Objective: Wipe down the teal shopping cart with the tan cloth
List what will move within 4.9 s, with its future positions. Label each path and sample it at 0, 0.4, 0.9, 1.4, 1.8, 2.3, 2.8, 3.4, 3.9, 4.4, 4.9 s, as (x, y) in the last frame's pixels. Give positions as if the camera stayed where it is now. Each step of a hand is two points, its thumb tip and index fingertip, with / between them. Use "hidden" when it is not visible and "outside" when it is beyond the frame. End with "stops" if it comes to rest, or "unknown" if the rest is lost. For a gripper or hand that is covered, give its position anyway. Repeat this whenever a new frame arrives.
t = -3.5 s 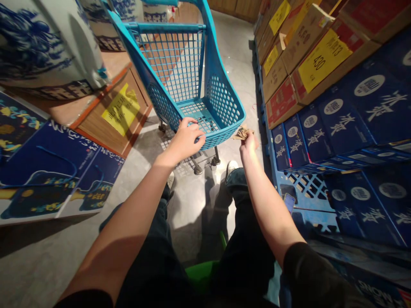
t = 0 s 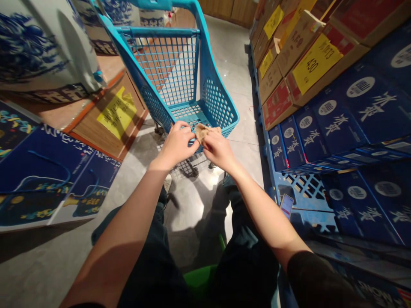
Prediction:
tan cloth: (204, 132) (199, 130) (207, 127) (225, 121) (207, 141) (245, 121) (207, 142) (210, 138) (214, 133) (227, 126) (214, 137)
right hand: (207, 147)/(212, 147) (202, 146)/(206, 147) (206, 145)/(209, 146) (220, 137)/(223, 138) (208, 146)/(212, 146) (242, 130)/(246, 128) (206, 151)/(206, 151) (207, 149)/(212, 147) (209, 144)/(212, 143) (222, 137)/(226, 135) (215, 143)/(217, 142)

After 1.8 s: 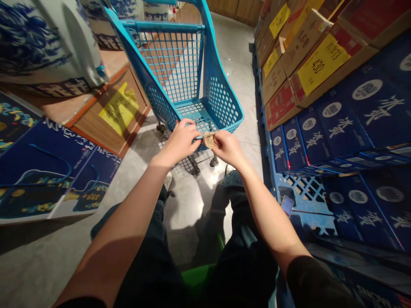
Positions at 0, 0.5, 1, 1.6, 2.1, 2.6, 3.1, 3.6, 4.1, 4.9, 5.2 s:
tan cloth: (210, 140) (248, 121) (210, 141) (213, 137) (217, 132) (231, 125) (217, 136) (219, 138) (222, 141) (234, 130) (223, 131)
right hand: (210, 145)/(215, 145) (246, 130)/(250, 128) (209, 150)/(209, 150) (209, 147)/(215, 146) (211, 143)/(215, 142) (225, 136)/(229, 135) (217, 143)/(220, 141) (196, 155)/(196, 154) (222, 145)/(221, 142) (232, 139)/(234, 138) (227, 141)/(228, 139)

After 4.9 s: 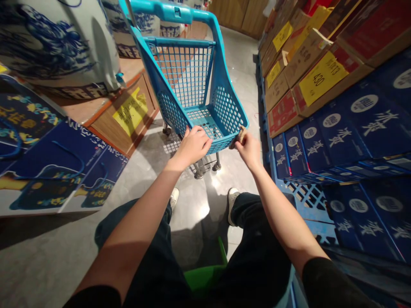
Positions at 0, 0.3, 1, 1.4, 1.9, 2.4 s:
tan cloth: (240, 136) (229, 136) (238, 139) (226, 143) (244, 135) (223, 143)
right hand: (237, 144)/(239, 143) (232, 146)/(234, 144) (242, 140)/(243, 140) (222, 152)/(222, 151) (244, 139)/(248, 139) (218, 150)/(223, 149)

